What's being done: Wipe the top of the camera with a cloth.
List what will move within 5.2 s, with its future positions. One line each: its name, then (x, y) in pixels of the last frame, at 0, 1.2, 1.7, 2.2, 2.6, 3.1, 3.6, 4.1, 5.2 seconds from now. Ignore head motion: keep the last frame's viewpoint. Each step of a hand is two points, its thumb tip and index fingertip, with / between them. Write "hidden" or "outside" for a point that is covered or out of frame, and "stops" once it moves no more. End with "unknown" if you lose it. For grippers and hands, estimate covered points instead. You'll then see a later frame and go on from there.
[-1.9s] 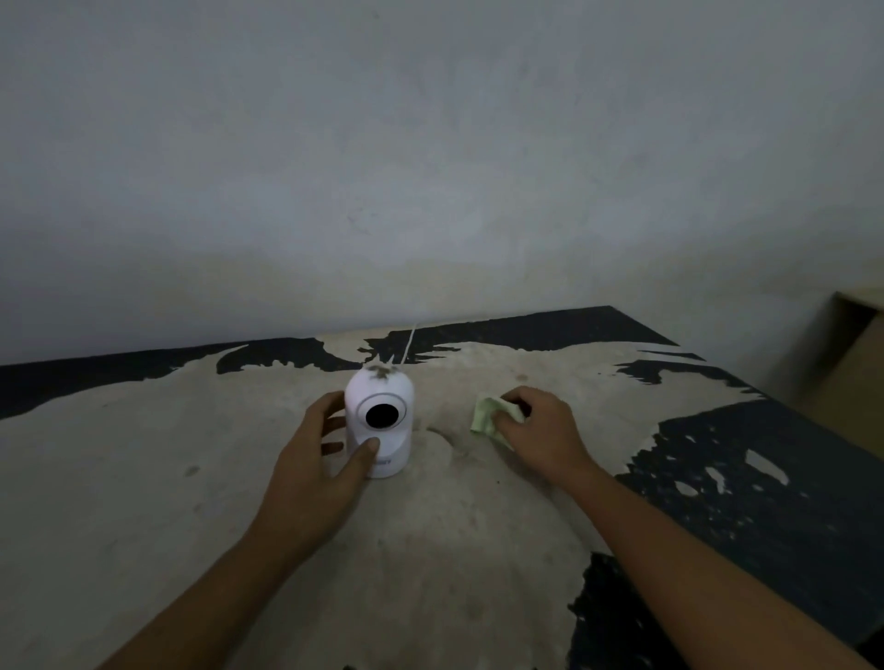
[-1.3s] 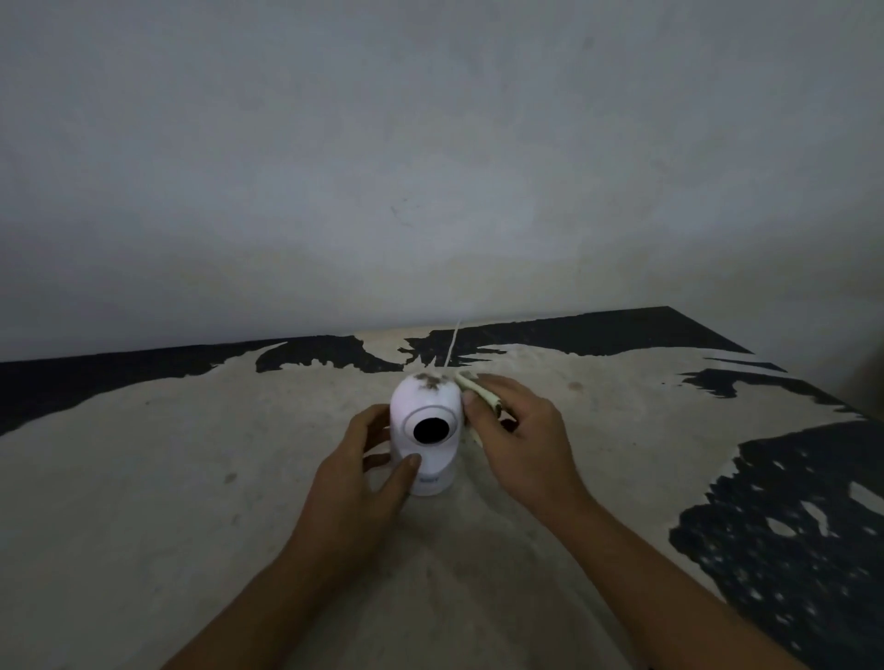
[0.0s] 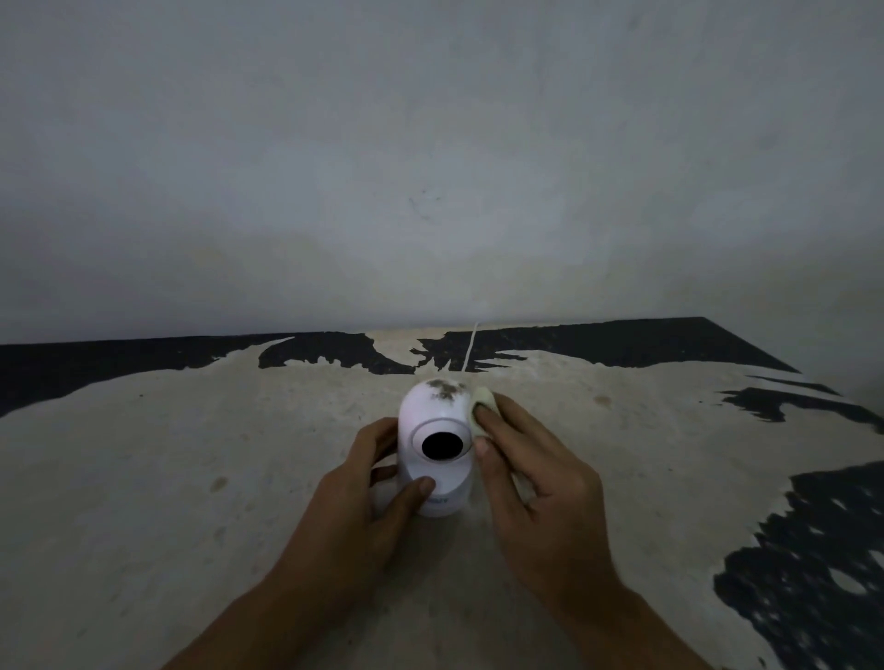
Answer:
light green cloth: (485, 405) (498, 413) (495, 422) (483, 415) (484, 398) (488, 419) (481, 388) (477, 388) (489, 418)
right hand: (484, 445)/(492, 399) (490, 428)/(479, 396) (511, 429)/(492, 394) (489, 435)/(481, 391) (500, 423)/(485, 386) (505, 417)/(487, 384) (500, 412)/(482, 385) (491, 417)/(472, 383) (497, 406)/(474, 384)

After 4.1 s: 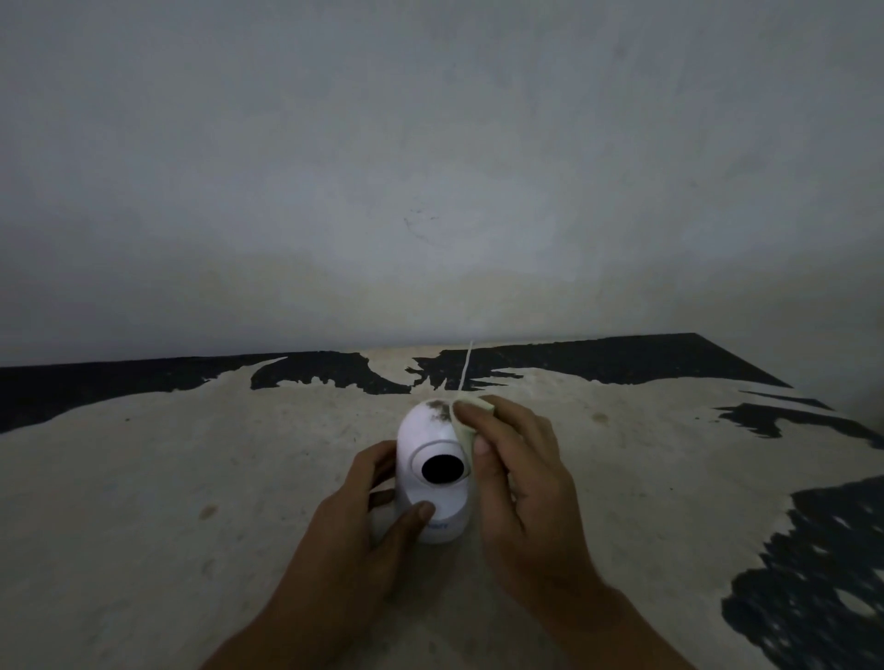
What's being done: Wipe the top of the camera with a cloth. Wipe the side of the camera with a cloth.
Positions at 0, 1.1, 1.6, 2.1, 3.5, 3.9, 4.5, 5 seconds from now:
light green cloth: (477, 409) (488, 440) (489, 482) (489, 524) (484, 525) (463, 527) (451, 525) (445, 535)
left hand: (439, 499)/(410, 434) (440, 509)/(414, 433) (440, 508)/(412, 436) (439, 510)/(414, 441) (441, 518)/(416, 444) (439, 517)/(417, 445) (433, 507)/(419, 451) (431, 503)/(414, 445)
right hand: (491, 439)/(471, 404) (497, 427)/(472, 404) (486, 451)/(466, 422) (481, 509)/(487, 504) (480, 508)/(489, 486) (468, 505)/(482, 499) (454, 507)/(484, 504) (454, 515)/(458, 493)

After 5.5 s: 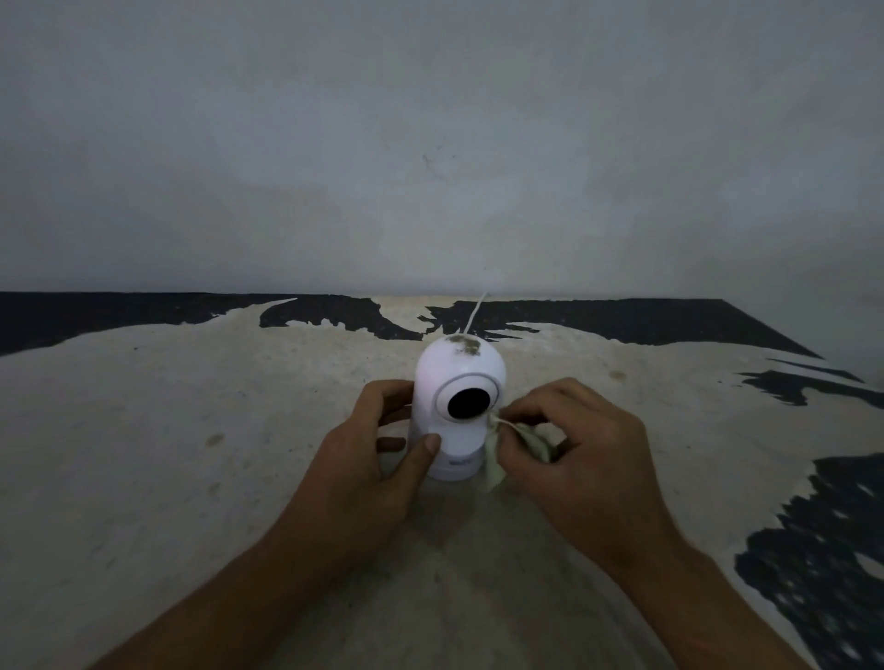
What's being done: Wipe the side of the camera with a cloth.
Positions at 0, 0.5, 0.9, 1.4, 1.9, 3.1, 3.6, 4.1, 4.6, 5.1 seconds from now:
light green cloth: (506, 448) (515, 396) (502, 377) (505, 368) (514, 370) (457, 373) (497, 345) (500, 349) (496, 348) (504, 366)
right hand: (505, 433)/(504, 422) (517, 388)/(516, 358) (494, 407)/(497, 362) (519, 388)/(518, 351) (524, 375)/(507, 348) (488, 388)/(463, 357) (512, 364)/(488, 334) (514, 364)/(490, 336) (513, 361)/(490, 340) (509, 385)/(499, 357)

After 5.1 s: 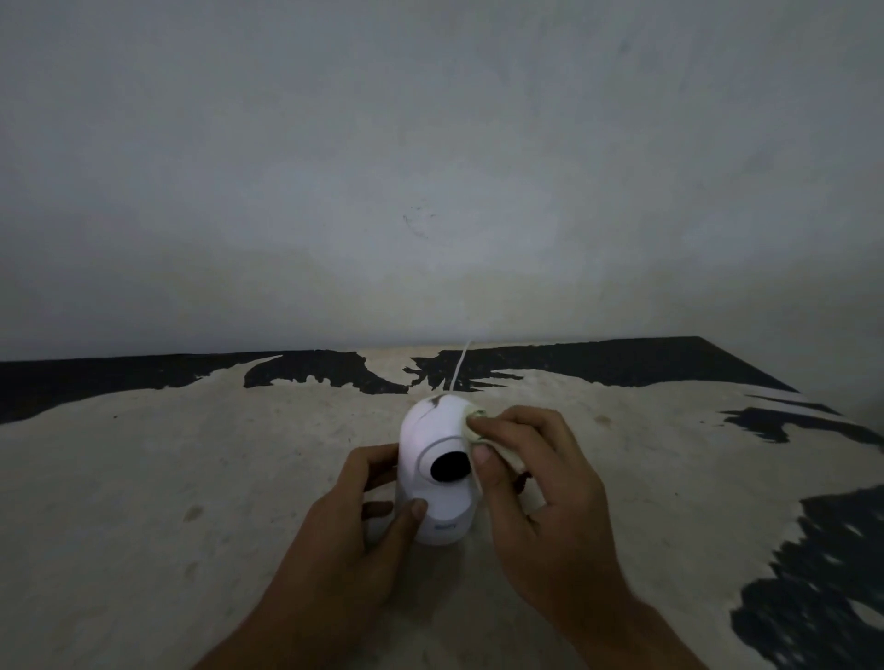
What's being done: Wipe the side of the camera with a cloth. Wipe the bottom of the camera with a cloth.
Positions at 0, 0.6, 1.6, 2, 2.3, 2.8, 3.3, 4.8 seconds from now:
light green cloth: (483, 428) (494, 455) (463, 477) (519, 446) (480, 472) (452, 531) (424, 550) (422, 437)
left hand: (430, 497)/(410, 446) (426, 496)/(411, 445) (423, 502)/(416, 448) (431, 502)/(412, 444) (430, 502)/(411, 445) (426, 501)/(412, 446) (389, 473)/(411, 445) (414, 464)/(421, 422)
right hand: (489, 448)/(479, 418) (478, 465)/(479, 433) (438, 534)/(415, 498) (498, 489)/(484, 476) (480, 492)/(475, 467) (447, 534)/(446, 520) (423, 546)/(420, 530) (474, 458)/(481, 411)

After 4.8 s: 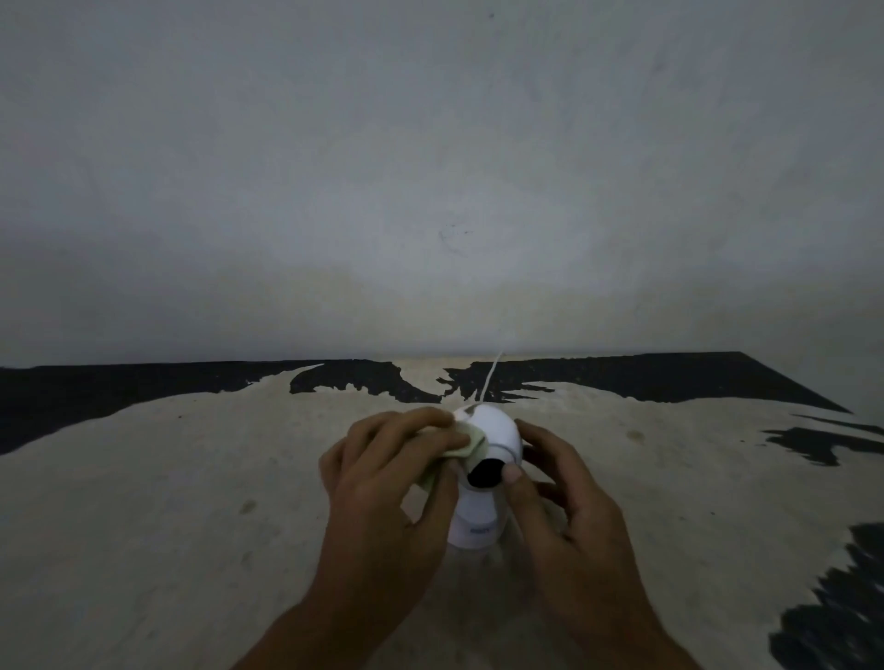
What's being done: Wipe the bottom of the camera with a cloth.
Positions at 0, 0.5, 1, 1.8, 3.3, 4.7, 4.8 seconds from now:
light green cloth: (459, 445) (434, 421) (448, 441) (451, 434) (483, 451) (492, 440) (483, 437)
left hand: (451, 470)/(458, 430) (487, 487)/(474, 436) (483, 470)/(455, 428) (424, 436)/(454, 423) (473, 460)/(494, 407) (477, 365)/(533, 413) (461, 369)/(516, 411)
right hand: (507, 466)/(514, 421) (499, 468)/(516, 416) (499, 475)/(516, 418) (497, 470)/(513, 417) (442, 523)/(485, 426) (459, 524)/(512, 425) (461, 519)/(508, 422)

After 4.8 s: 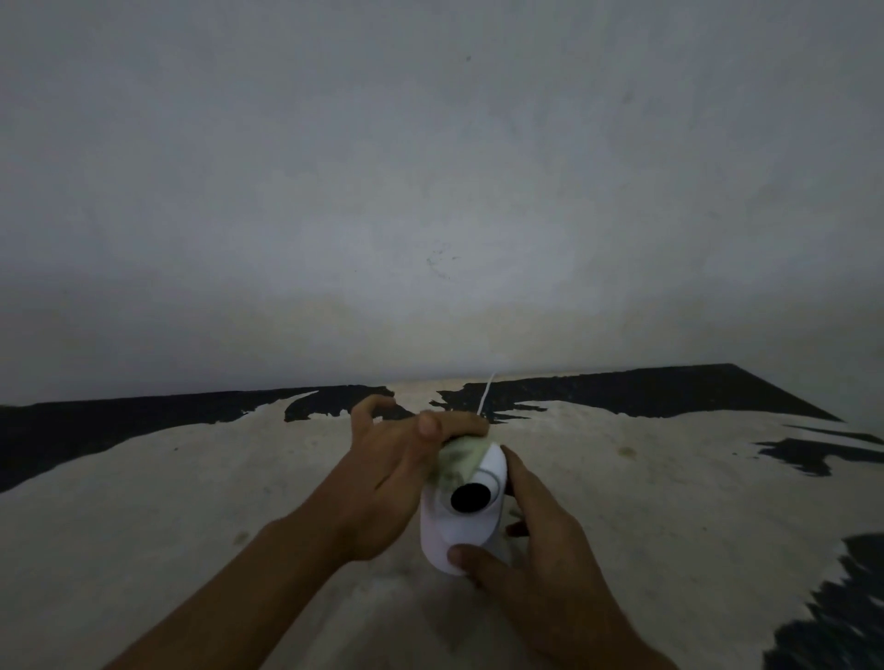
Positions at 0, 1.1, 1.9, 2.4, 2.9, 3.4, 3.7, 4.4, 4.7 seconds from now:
light green cloth: (460, 461) (436, 533) (443, 539) (447, 542) (472, 571) (486, 582) (494, 570) (494, 443) (466, 421)
left hand: (438, 396)/(493, 436) (445, 586)/(448, 476) unknown

